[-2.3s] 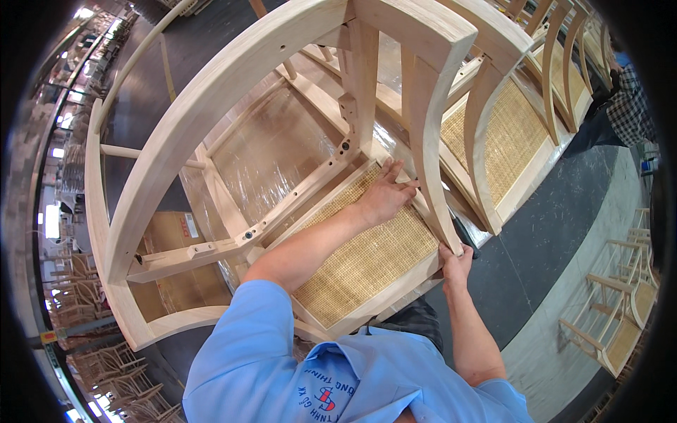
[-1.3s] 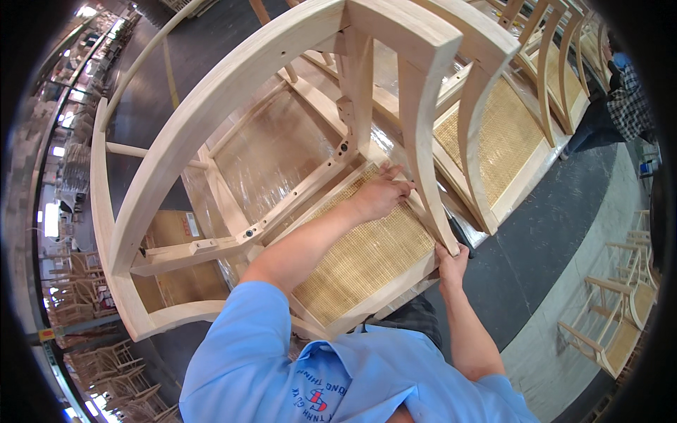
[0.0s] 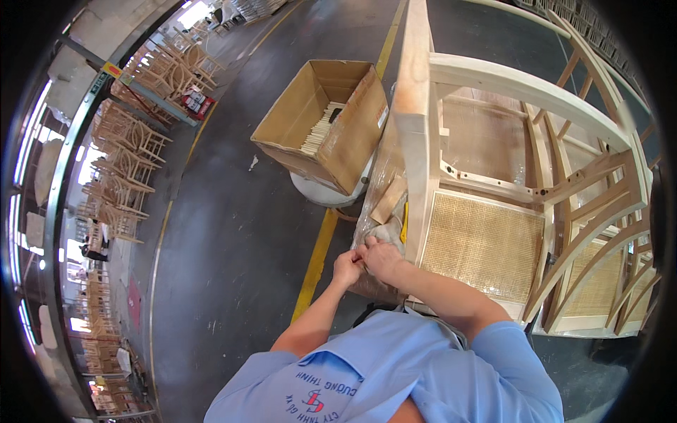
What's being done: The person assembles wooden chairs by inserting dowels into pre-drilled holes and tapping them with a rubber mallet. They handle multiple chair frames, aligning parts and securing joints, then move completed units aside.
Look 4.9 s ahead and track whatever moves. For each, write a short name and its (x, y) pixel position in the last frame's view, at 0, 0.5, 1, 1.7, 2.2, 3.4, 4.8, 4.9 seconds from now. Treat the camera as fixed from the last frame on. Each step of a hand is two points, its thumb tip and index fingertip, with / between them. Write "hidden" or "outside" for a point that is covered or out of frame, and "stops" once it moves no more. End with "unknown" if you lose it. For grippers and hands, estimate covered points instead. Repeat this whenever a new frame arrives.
rubber mallet: (533, 316) (533, 316) (532, 301) (534, 319) (559, 304) (560, 265) (548, 321) (546, 328)
small wooden block: (389, 199) (387, 176) (326, 202) (555, 201) (557, 207) (553, 244) (541, 288) (541, 287)
left hand: (367, 259)/(365, 255) (399, 202)/(389, 184) (318, 195)/(313, 186) (547, 210)/(543, 182) (551, 222)/(554, 196) (547, 253)/(555, 227) (525, 295)/(539, 271) (524, 295)/(539, 270)
right hand: (367, 255)/(367, 251) (456, 290)/(456, 286) (522, 321)/(535, 313) (523, 355)/(524, 351) (542, 335)/(551, 323) (555, 300)/(564, 285) (539, 355)/(552, 337) (537, 356)/(551, 339)

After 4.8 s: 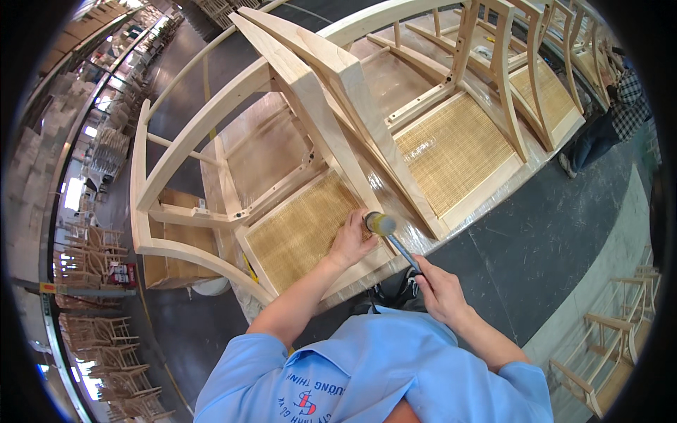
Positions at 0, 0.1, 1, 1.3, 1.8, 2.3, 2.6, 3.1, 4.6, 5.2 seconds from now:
rubber mallet: (397, 243) (405, 248) (417, 269) (422, 267) (371, 184) (342, 171) (343, 161) (379, 177) (414, 256) (395, 247)
small wooden block: (366, 224) (366, 224) (389, 247) (395, 246) (323, 158) (326, 158) (329, 161) (356, 183) (381, 234) (351, 255)
left hand: (375, 236)/(366, 208) (376, 236)/(366, 208) (393, 262)/(388, 233) (399, 261)/(392, 234) (332, 164)/(315, 144) (337, 166)/(322, 146) (337, 167)/(320, 149) (360, 195)/(348, 172) (388, 246)/(379, 219) (360, 266)/(343, 245)
right hand: (418, 277)/(416, 252) (420, 278)/(418, 254) (443, 294)/(437, 272) (446, 288)/(441, 270) (384, 219)/(384, 200) (363, 202)/(359, 178) (365, 198)/(361, 174) (388, 228)/(386, 198) (426, 286)/(423, 263) (412, 282)/(409, 259)

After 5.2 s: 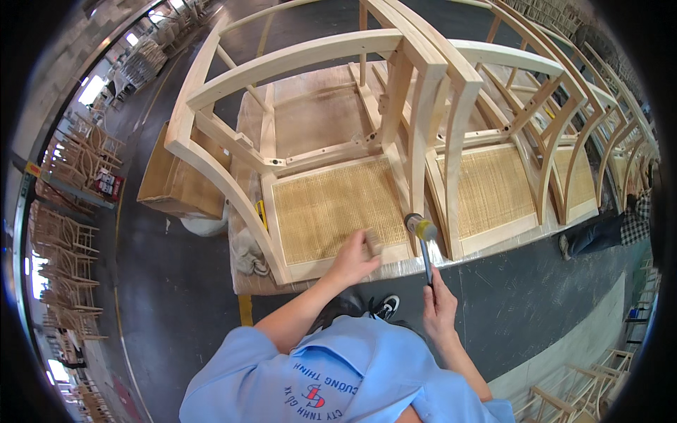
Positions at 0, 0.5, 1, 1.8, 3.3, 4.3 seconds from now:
rubber mallet: (424, 249) (410, 170) (410, 176) (368, 260) (445, 336) (246, 240)
small wooden block: (371, 243) (273, 248) (273, 249) (229, 224) (237, 211) (237, 211)
left hand: (377, 257)/(368, 231) (280, 255)/(276, 238) (279, 261)/(276, 243) (228, 214)/(219, 207) (363, 283)/(351, 275) (243, 282)/(248, 286)
right hand: (428, 286)/(434, 263) (402, 199)/(409, 184) (403, 202)/(411, 192) (368, 287)/(367, 284) (439, 358)/(442, 360) (250, 262)/(252, 258)

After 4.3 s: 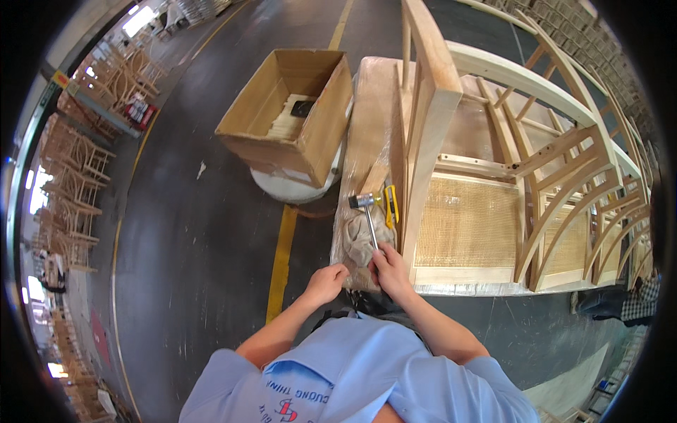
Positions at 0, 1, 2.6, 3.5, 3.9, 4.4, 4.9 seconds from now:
wooden chair with cane back: (481, 169) (487, 165) outside outside outside hidden outside
rubber mallet: (369, 224) (381, 211) stops
left hand: (347, 270)/(347, 275) (407, 295)/(408, 297) unknown
right hand: (372, 252)/(368, 247) (534, 107)/(526, 90) outside outside outside outside outside

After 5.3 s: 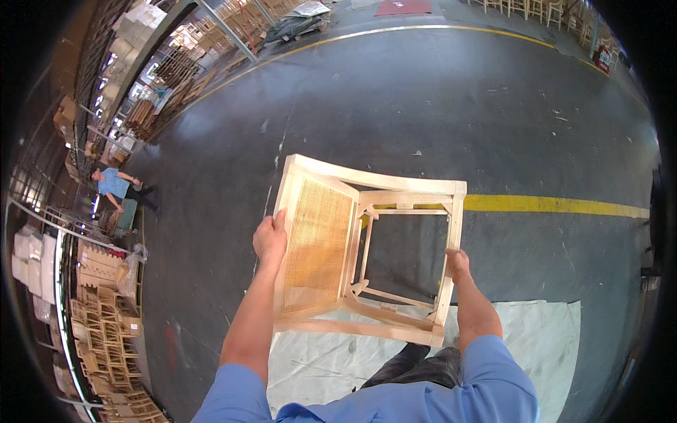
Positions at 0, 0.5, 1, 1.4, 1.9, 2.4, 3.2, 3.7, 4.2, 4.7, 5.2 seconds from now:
wooden chair with cane back: (360, 252) (369, 222) (370, 220) (384, 219) (476, 202) hidden hidden hidden hidden hidden hidden
left hand: (281, 211)/(275, 227) (284, 250)/(277, 250) (282, 251)/(278, 246) (284, 241)/(266, 232) (508, 201)/(501, 194) (583, 188)/(580, 184) (634, 270)/(631, 267) unknown
right hand: (445, 248)/(448, 247) (437, 289)/(445, 280) (443, 282)/(447, 276) (433, 294)/(437, 292) (598, 293)/(595, 296) (519, 345)/(514, 343) (590, 407)/(587, 406) unknown

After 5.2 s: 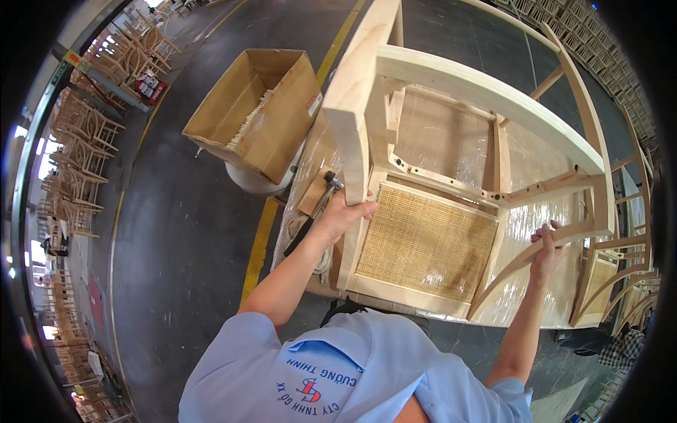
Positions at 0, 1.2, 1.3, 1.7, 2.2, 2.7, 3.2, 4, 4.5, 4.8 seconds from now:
wooden chair with cane back: (450, 185) (449, 190) (439, 184) (421, 170) (422, 167) (426, 174) (426, 176) (441, 187) stops
thin wooden strip: hidden hidden hidden hidden hidden hidden hidden (290, 241) (381, 302) (387, 296)
left hand: (374, 203)/(372, 198) (251, 229)/(257, 229) (211, 194)/(216, 192) (239, 106)/(241, 107) (249, 144)/(246, 142) (245, 152)/(241, 149) (242, 143)/(238, 141) (263, 256)/(274, 246) (351, 321)/(357, 310) (357, 319)/(360, 314)
right hand: (544, 225)/(551, 218) (561, 234)/(572, 231) (569, 218)/(585, 214) (493, 58)/(507, 75) (467, 56)/(482, 81) (456, 56)/(474, 82) (456, 53)/(472, 81) (485, 61)/(481, 47) (424, 284)/(412, 282) (423, 271)/(416, 270)

